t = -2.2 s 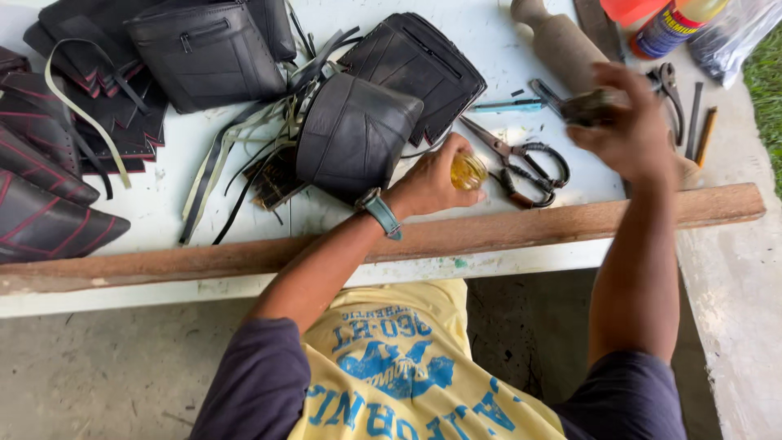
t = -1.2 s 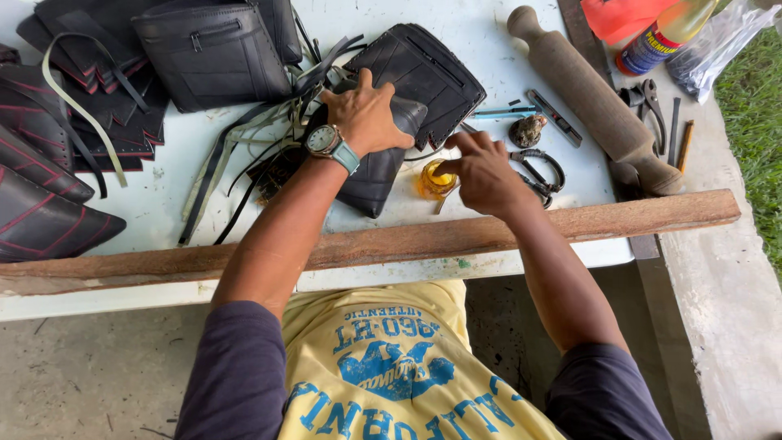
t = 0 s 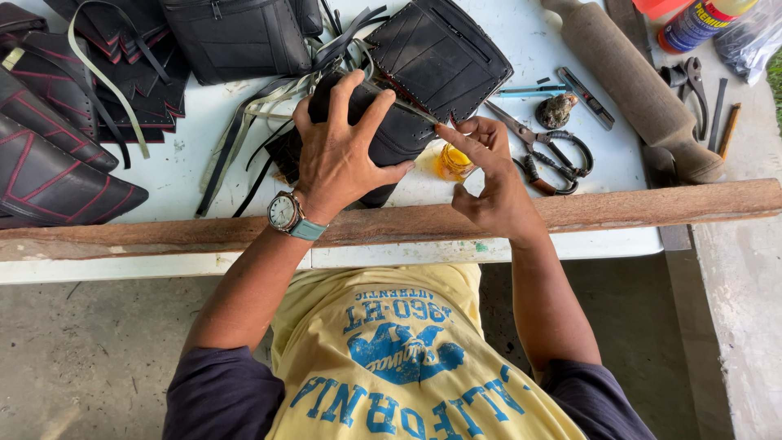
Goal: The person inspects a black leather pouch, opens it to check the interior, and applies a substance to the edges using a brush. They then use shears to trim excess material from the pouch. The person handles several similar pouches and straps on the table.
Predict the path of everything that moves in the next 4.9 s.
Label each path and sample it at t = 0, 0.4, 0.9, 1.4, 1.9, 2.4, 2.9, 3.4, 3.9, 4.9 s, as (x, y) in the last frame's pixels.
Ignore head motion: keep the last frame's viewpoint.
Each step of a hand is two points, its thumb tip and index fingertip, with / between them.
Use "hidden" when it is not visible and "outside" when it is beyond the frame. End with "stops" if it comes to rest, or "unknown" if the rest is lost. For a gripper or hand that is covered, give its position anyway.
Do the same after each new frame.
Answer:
left hand: (409, 169)/(392, 96) (411, 168)/(395, 93) (415, 166)/(397, 93) (415, 161)/(395, 89) (415, 162)/(395, 89) (412, 162)/(390, 88) (416, 159)/(397, 87) (413, 162)/(394, 88) (410, 183)/(395, 103) (412, 187)/(393, 110)
right hand: (462, 196)/(439, 133) (466, 185)/(434, 135) (473, 182)/(431, 140) (474, 164)/(429, 133) (482, 156)/(436, 124) (488, 155)/(460, 102) (470, 166)/(430, 132) (482, 158)/(446, 121) (458, 193)/(432, 152) (479, 182)/(458, 174)

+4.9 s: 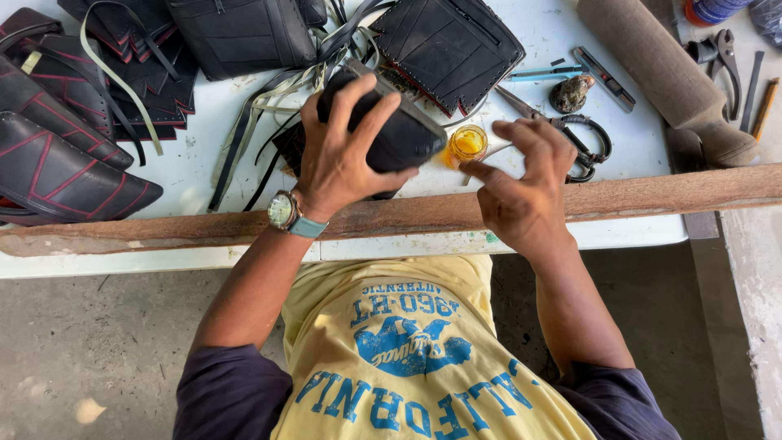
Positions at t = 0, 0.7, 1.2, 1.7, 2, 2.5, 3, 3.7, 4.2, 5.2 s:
black leather pouch: (385, 125) (393, 119) (394, 122) (346, 139) (339, 121) (345, 131) (345, 131) (345, 131) (345, 131) (355, 104)
small jar of amber glue: (467, 145) (467, 145) (467, 145) (467, 145) (467, 145) (503, 165) (478, 218) (483, 199) (529, 150) (570, 42)
glue-crusted jar lid: (569, 94) (569, 94) (569, 94) (569, 93) (576, 92) (555, 139) (519, 194) (524, 178) (580, 137) (590, 16)
left hand: (416, 176)/(394, 97) (418, 148)/(396, 72) (405, 129)/(380, 68) (377, 117)/(353, 75) (430, 125)/(412, 65) (500, 197)/(488, 153) (473, 209)/(498, 206) (512, 222)/(497, 165) (508, 220)/(495, 132) (298, 77)/(300, 73)
right hand: (485, 170)/(462, 161) (475, 156)/(450, 99) (473, 143)/(433, 97) (570, 106)/(593, 67) (579, 99)/(597, 76) (566, 159)/(573, 131) (534, 206)/(530, 167) (538, 220)/(502, 158) (528, 157)/(593, 82) (666, 71)/(661, 76)

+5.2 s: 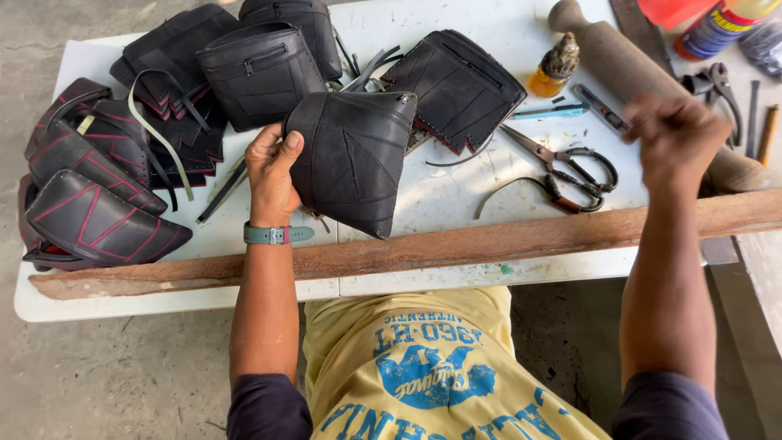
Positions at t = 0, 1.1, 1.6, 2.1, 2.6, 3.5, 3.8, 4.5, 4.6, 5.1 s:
black leather pouch: (351, 156) (358, 160) (350, 153) (354, 170) (353, 160) (370, 155) (373, 157) (372, 165) (387, 159) (416, 155)
short black leather strip: (507, 185) (507, 185) (507, 185) (466, 216) (479, 204) (475, 219) (478, 222) (479, 217) (484, 206) (490, 195)
left hand: (299, 137)/(301, 132) (286, 139)/(309, 126) (281, 136)/(291, 146) (289, 145)/(297, 152) (293, 149)/(302, 157) (346, 175)/(346, 162) (355, 180)/(357, 172) (354, 189)/(349, 169) (355, 187)/(352, 167) (425, 235)/(427, 184)
right hand: (643, 108)/(639, 114) (558, 175)/(566, 181) (553, 180)/(547, 180) (476, 221)/(463, 204) (469, 190)/(465, 160) (466, 201)/(462, 200) (462, 204)/(459, 205) (460, 203)/(483, 176) (454, 223)/(472, 170) (460, 211)/(471, 174)

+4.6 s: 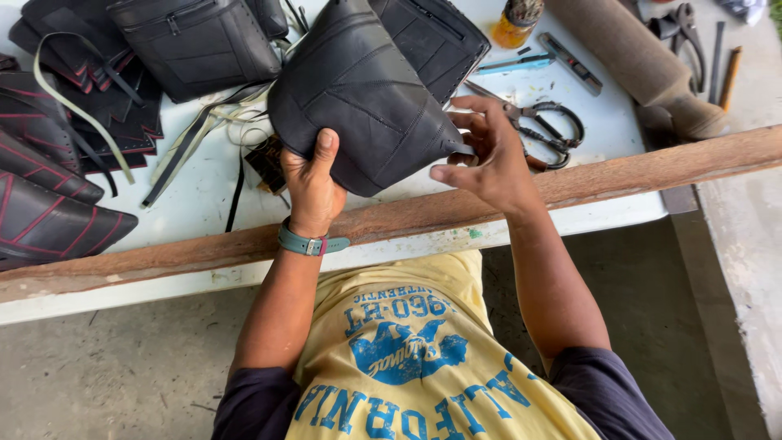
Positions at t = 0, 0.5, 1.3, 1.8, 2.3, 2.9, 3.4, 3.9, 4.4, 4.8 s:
black leather pouch: (360, 104) (393, 98) (414, 121) (415, 119) (383, 126) (355, 131) (351, 128) (330, 136) (322, 128) (323, 104)
short black leather strip: (463, 150) (474, 137) (517, 133) (507, 136) (441, 167) (404, 173) (394, 171) (342, 161) (331, 145) (350, 142)
left hand: (328, 137)/(325, 115) (405, 187)/(405, 130) (446, 160)/(466, 124) (442, 164)/(461, 129) (408, 205)/(407, 170) (361, 202)/(362, 172) (350, 203)/(353, 173) (334, 194)/(317, 166) (344, 176)/(310, 138) (357, 180)/(307, 147)
right hand: (436, 173)/(456, 114) (444, 162)/(456, 119) (504, 138)/(509, 139) (501, 142)/(503, 141) (424, 179)/(418, 170) (389, 182)/(390, 174) (372, 182)/(376, 172) (444, 143)/(451, 104) (549, 163)/(562, 150) (539, 150)/(551, 122)

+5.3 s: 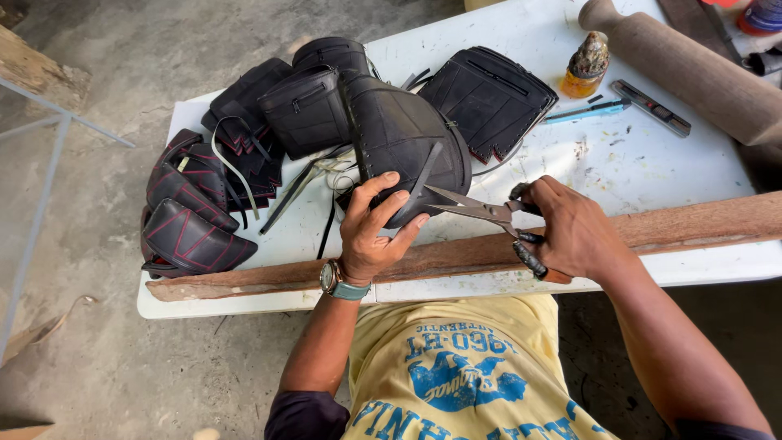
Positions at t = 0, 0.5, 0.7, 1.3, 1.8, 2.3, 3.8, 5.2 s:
black leather pouch: (407, 144) (411, 142) (407, 136) (401, 144) (428, 175) (436, 162) (451, 132) (448, 138)
shears with wrapped handles: (503, 218) (491, 228) (492, 230) (497, 239) (601, 127) (610, 135) stops
short black leather strip: (425, 171) (431, 176) (430, 178) (432, 178) (541, 149) stops
left hand: (426, 218)/(405, 192) (430, 207)/(398, 176) (429, 210)/(398, 184) (432, 213)/(404, 184) (447, 226)/(425, 184) (473, 223)/(457, 171) (516, 152)/(490, 103) (488, 196)/(473, 142)
right hand: (524, 237)/(528, 201) (509, 251)/(522, 218) (510, 250)/(524, 221) (513, 258)/(520, 234) (612, 159)/(633, 139) (495, 180)/(480, 152) (496, 116)/(497, 97) (479, 153)/(467, 126)

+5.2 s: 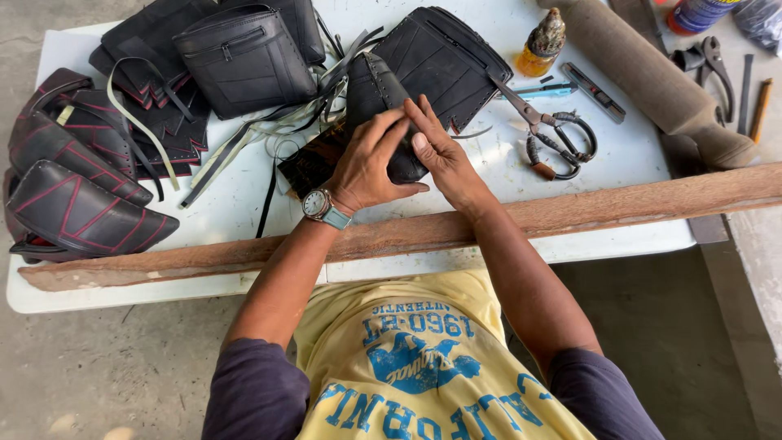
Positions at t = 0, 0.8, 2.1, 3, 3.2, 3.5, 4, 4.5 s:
black leather pouch: (385, 116) (381, 123) (299, 213) (319, 160) (346, 140) (361, 168) (357, 165) (355, 160)
short black leather strip: (474, 133) (474, 133) (451, 132) (437, 92) (455, 111) (457, 128) (420, 133) (432, 130)
left hand: (422, 180)/(409, 123) (419, 172)/(412, 143) (217, 186)/(227, 151) (274, 141)/(273, 116) (312, 147)/(304, 129) (326, 184)/(310, 167) (325, 126)/(325, 110) (389, 171)/(361, 97)
right hand: (417, 135)/(404, 105) (399, 173)/(401, 126) (452, 135)/(452, 120) (434, 104)/(424, 107) (452, 125)/(445, 117) (454, 139)/(454, 128) (430, 128)/(425, 126) (438, 127)/(439, 119)

